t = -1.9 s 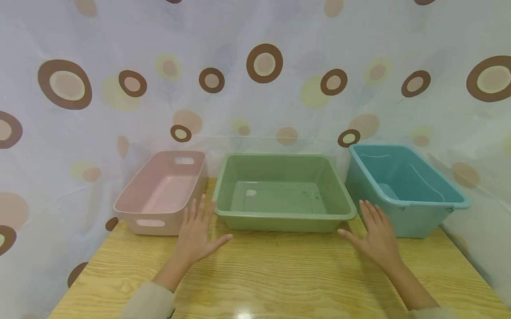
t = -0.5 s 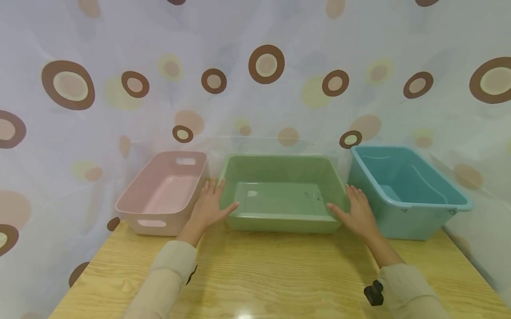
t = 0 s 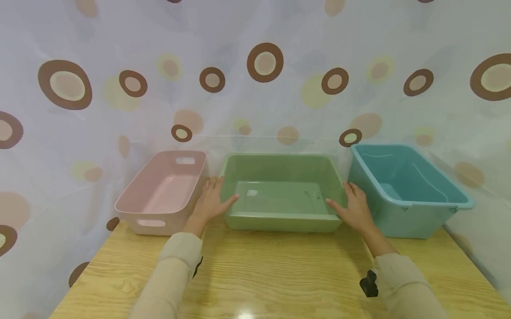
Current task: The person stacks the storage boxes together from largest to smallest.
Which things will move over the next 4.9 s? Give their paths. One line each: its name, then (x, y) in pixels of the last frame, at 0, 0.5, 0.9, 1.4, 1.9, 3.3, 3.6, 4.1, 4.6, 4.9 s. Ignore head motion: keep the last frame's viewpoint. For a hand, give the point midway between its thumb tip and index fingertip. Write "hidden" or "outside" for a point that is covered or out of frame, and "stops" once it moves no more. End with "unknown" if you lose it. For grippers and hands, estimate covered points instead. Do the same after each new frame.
left hand: (238, 184) (237, 185) (238, 187) (236, 189) (235, 190) (232, 193) stops

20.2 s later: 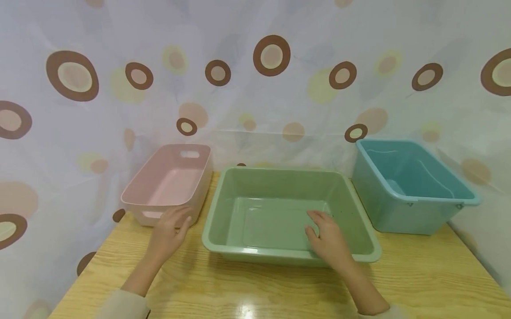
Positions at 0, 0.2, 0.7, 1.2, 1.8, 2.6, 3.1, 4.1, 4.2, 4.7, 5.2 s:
pink storage box with handle slots: (171, 184) (171, 184) (171, 184) (171, 184) (170, 184) (171, 186) (170, 186) (167, 194) (167, 195) (164, 197) (162, 198)
left hand: (199, 212) (190, 210) (178, 206) (183, 205) (178, 205) (178, 208) (178, 208) (177, 221) (176, 221) (169, 226) (160, 227)
right hand: (310, 216) (297, 217) (257, 220) (222, 209) (198, 211) (194, 212) (190, 212) (189, 223) (187, 224) (180, 228) (176, 231)

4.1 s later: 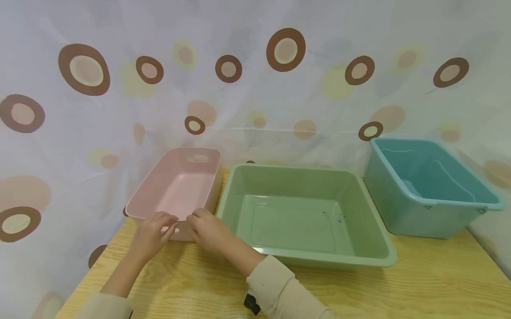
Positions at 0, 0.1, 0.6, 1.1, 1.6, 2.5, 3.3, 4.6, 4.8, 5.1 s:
pink storage box with handle slots: (177, 193) (177, 194) (175, 196) (173, 198) (171, 200) (165, 206) (161, 211) stops
left hand: (187, 220) (186, 221) (179, 226) (171, 228) (165, 230) (148, 233) (133, 237) (164, 240) stops
right hand: (199, 223) (197, 224) (190, 228) (186, 231) (184, 232) (187, 228) (189, 224) (199, 213) stops

